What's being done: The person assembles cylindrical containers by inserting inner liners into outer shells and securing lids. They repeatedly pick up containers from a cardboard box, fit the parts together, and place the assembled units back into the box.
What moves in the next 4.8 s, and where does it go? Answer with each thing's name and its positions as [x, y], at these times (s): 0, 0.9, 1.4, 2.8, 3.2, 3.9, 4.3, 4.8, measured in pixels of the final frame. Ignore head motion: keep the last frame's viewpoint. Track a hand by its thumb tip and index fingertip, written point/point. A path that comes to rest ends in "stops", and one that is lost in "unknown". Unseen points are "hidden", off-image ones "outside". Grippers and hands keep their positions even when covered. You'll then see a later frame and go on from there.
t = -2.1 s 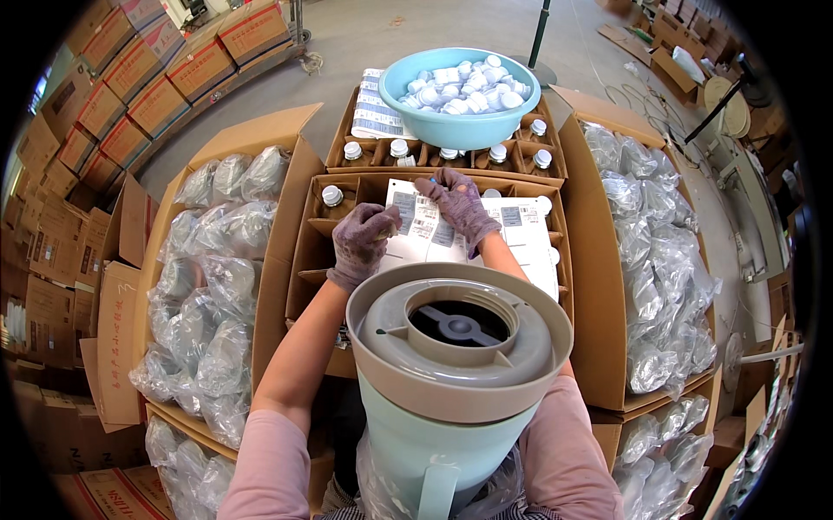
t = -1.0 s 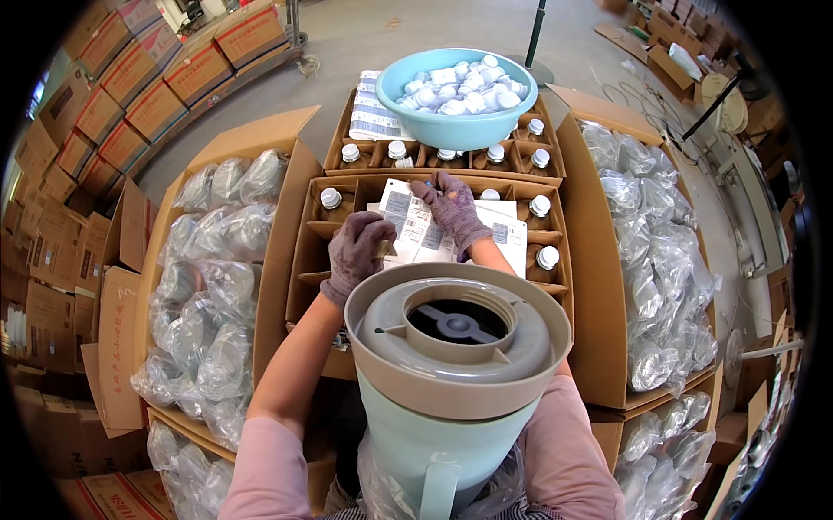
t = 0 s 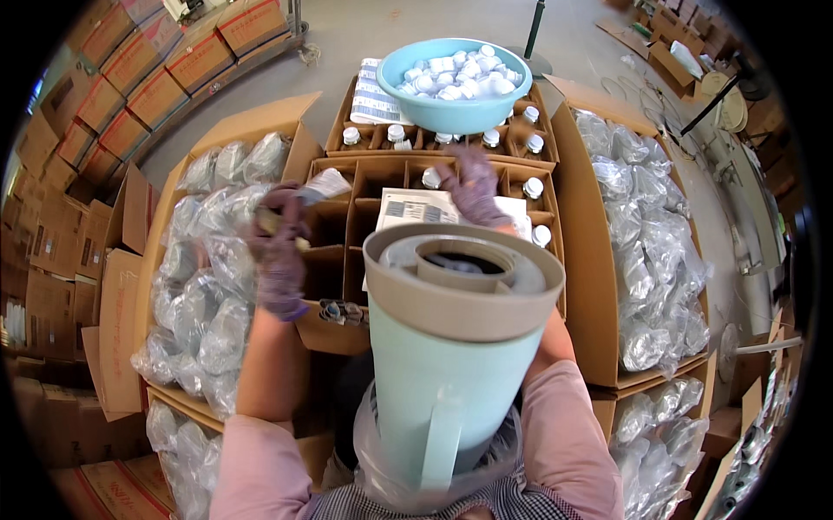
light blue thermos shell: [449, 377] [446, 416] [447, 404] [483, 406] [453, 428] [469, 419] [443, 421] [447, 423]
gray round screw lid: [463, 269] [460, 289] [463, 282] [545, 298] [489, 314] [483, 313] [534, 404] [484, 385]
white barcode sticker: [324, 186] [452, 380] [453, 369] [513, 393] [467, 409] hidden hidden hidden
small yellow tool: [289, 234] [367, 338] [373, 343] [461, 223] [461, 226] [460, 233] stops
clear plastic bag: [436, 471] [424, 450] [426, 446] [456, 454] [442, 454] [440, 442] [408, 434] [417, 439]
left hand: [290, 205]/[286, 202] [417, 376]/[410, 363] [420, 370]/[409, 356] [454, 229]/[434, 203] [444, 335]/[455, 276] [489, 431]/[470, 371] [417, 354]/[409, 306] [391, 287]/[459, 278]
right hand: [435, 168]/[446, 150] [500, 342]/[492, 291] [483, 372]/[486, 287] [509, 408]/[559, 342] [533, 363]/[529, 350] [493, 345]/[484, 328] [476, 475]/[473, 459] [517, 443]/[514, 427]

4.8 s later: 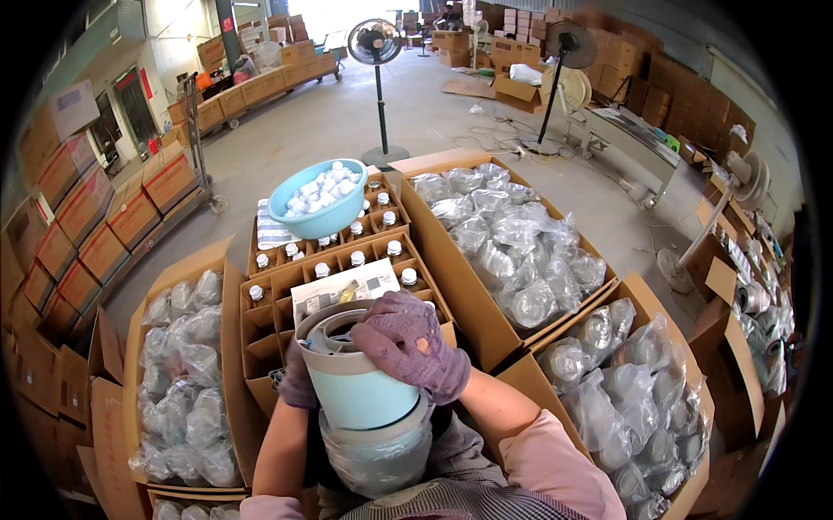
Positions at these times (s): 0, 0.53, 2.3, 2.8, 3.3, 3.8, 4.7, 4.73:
light blue thermos shell: [368, 403] [381, 390] [359, 374] [359, 374] [359, 374] [359, 374] [353, 363] [356, 366]
gray round screw lid: [349, 334] [355, 314] [311, 242] [341, 264] [306, 297] [270, 302] [272, 268] [275, 269]
clear plastic bag: [377, 455] [406, 463] [388, 467] [388, 467] [388, 467] [388, 467] [401, 448] [404, 451]
left hand: [293, 312]/[333, 302] [348, 340]/[337, 323] [290, 259]/[300, 250] [339, 297]/[328, 268] [314, 320]/[291, 297] [266, 304]/[264, 293] [285, 285]/[297, 264] [284, 289]/[297, 269]
right hand: [366, 343]/[354, 329] [366, 302]/[356, 317] [342, 212]/[349, 191] [338, 275]/[334, 253] [312, 296]/[304, 292] [317, 276]/[320, 261] [345, 257]/[332, 217] [347, 272]/[331, 231]

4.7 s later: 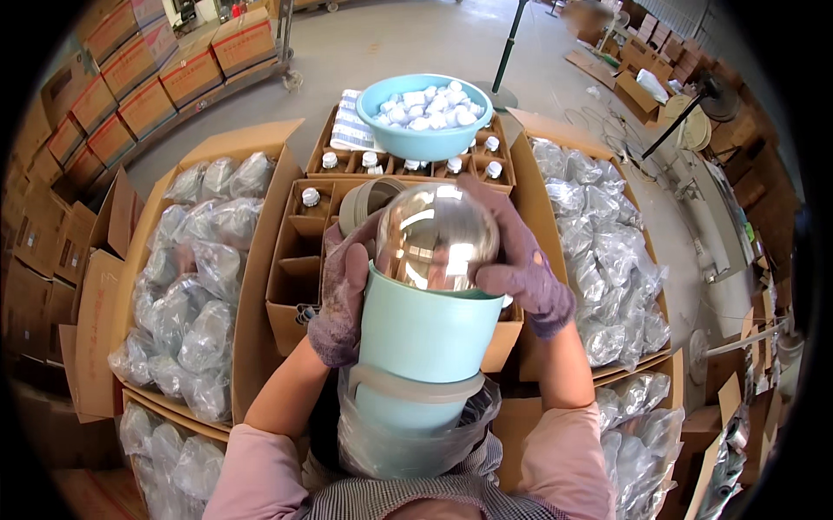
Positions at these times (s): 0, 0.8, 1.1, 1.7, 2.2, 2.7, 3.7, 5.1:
light blue thermos shell: [420, 357] [431, 388] [427, 397] [417, 386] [435, 419] [430, 400] [395, 402] [400, 454]
gray round screw lid: [367, 208] [402, 255] [401, 269] [457, 294] [482, 333] [469, 340] [404, 336] [422, 422]
silver glass liner: [436, 239] [440, 334] [434, 347] [454, 345] hidden hidden hidden hidden
clear plastic bag: [414, 435] [410, 451] [406, 456] [395, 443] [406, 460] [414, 446] [389, 440] [382, 436]
left hand: [379, 252]/[395, 213] [394, 325]/[397, 288] [390, 322]/[398, 294] [408, 312]/[433, 278] [483, 374]/[486, 349] [449, 359]/[454, 333] [351, 311]/[388, 314] [353, 335]/[348, 306]
right hand: [476, 257]/[466, 183] [458, 352]/[422, 310] [436, 362]/[429, 321] [535, 227]/[455, 241] [496, 282]/[437, 308] [491, 319]/[459, 296] [466, 354]/[439, 293] [504, 480]/[460, 450]

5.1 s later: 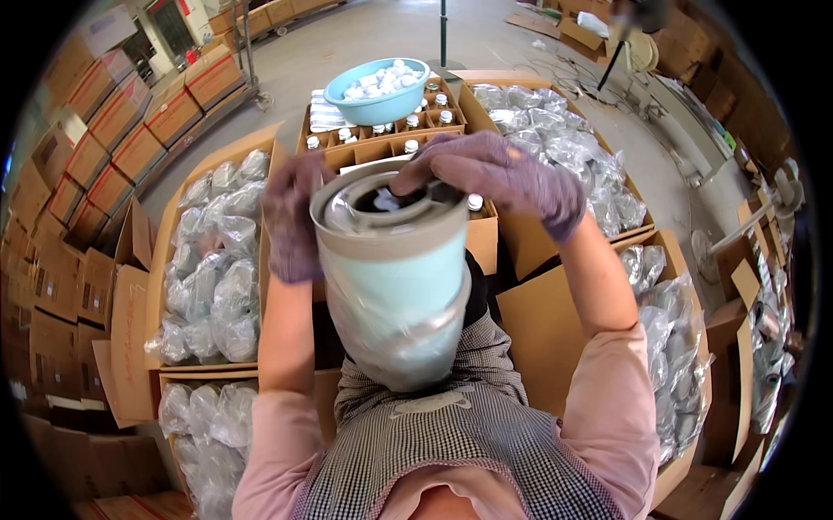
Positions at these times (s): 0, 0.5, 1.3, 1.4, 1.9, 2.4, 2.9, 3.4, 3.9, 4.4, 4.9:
light blue thermos shell: [394, 286] [421, 281] [193, 229] [174, 219] [124, 278] [133, 284] [139, 272] [164, 259] [216, 262] hidden hidden
gray round screw lid: [388, 208] [491, 170] [253, 107] [209, 124] hidden hidden hidden hidden hidden hidden hidden
white barcode sticker: hidden hidden [227, 146] [186, 153] hidden hidden hidden hidden hidden hidden hidden
clear plastic bag: [397, 338] [422, 242] [196, 218] [181, 206] [129, 268] [139, 277] [142, 270] [158, 260] [213, 259] hidden hidden
left hand: [338, 180]/[332, 165] [360, 285]/[346, 237] [207, 242]/[198, 232] [164, 238]/[155, 233] [101, 287]/[93, 290] [106, 292]/[97, 292] [120, 259]/[111, 263] [202, 256]/[202, 256] [260, 278]/[260, 279] [242, 252]/[243, 251] [199, 244]/[198, 242]
right hand: [440, 195]/[401, 179] [550, 210]/[544, 178] [365, 153]/[369, 134] [319, 171]/[320, 152] [262, 273]/[255, 263] [263, 303]/[240, 293] [254, 300]/[238, 276] [251, 303]/[236, 277] [253, 306]/[242, 278] [245, 285]/[233, 261] [356, 284]/[351, 257]

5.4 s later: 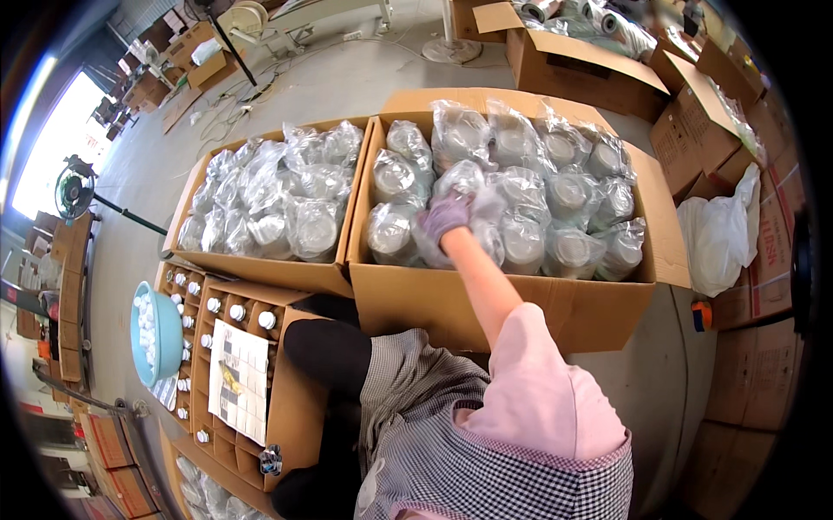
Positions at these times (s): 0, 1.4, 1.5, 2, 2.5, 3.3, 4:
left hand: outside [237, 483]/[232, 479] [242, 492]/[233, 485] outside outside [287, 423]/[273, 412] [283, 406]/[274, 393]
right hand: [414, 222]/[430, 202] [445, 208]/[449, 198] [452, 193]/[454, 181] [340, 222]/[331, 202] [313, 375]/[293, 361] [325, 248]/[314, 232] [373, 208]/[372, 195]

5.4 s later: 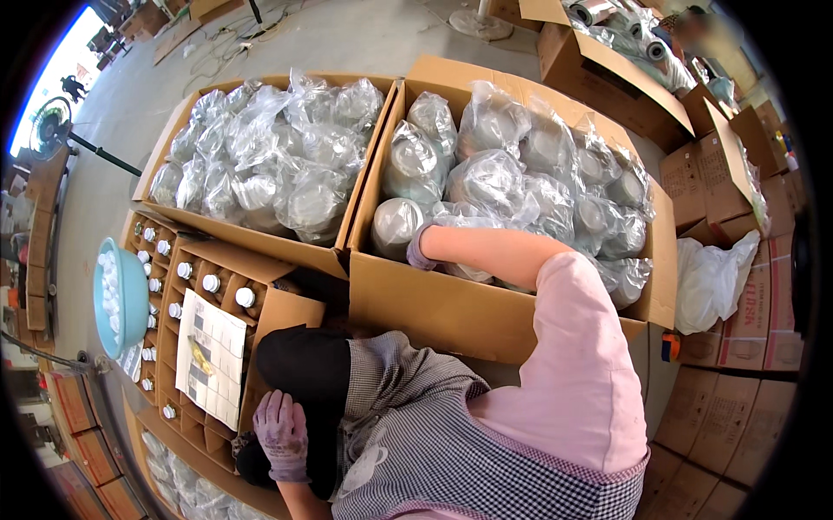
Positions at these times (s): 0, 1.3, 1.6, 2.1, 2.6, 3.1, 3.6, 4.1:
light blue thermos shell: [397, 227] [402, 206] [399, 198] [307, 327] [248, 401] [250, 428] [254, 416] [260, 431]
clear plastic bag: [397, 227] [402, 202] [399, 194] [301, 348] [231, 391] [227, 423] [308, 431] [308, 453]
left hand: [294, 408]/[286, 397] [282, 389]/[276, 378] [300, 374]/[295, 362] [342, 304]/[371, 297] [210, 392]/[217, 367] [301, 451]/[251, 462] [371, 461]/[341, 458] [322, 519]/[308, 510]
right hand: [431, 269]/[426, 266] [427, 250]/[419, 243] [417, 245]/[414, 234] [354, 404]/[342, 400] [287, 309]/[264, 287] [199, 397]/[181, 371] [342, 402]/[292, 374] [148, 407]/[163, 400]

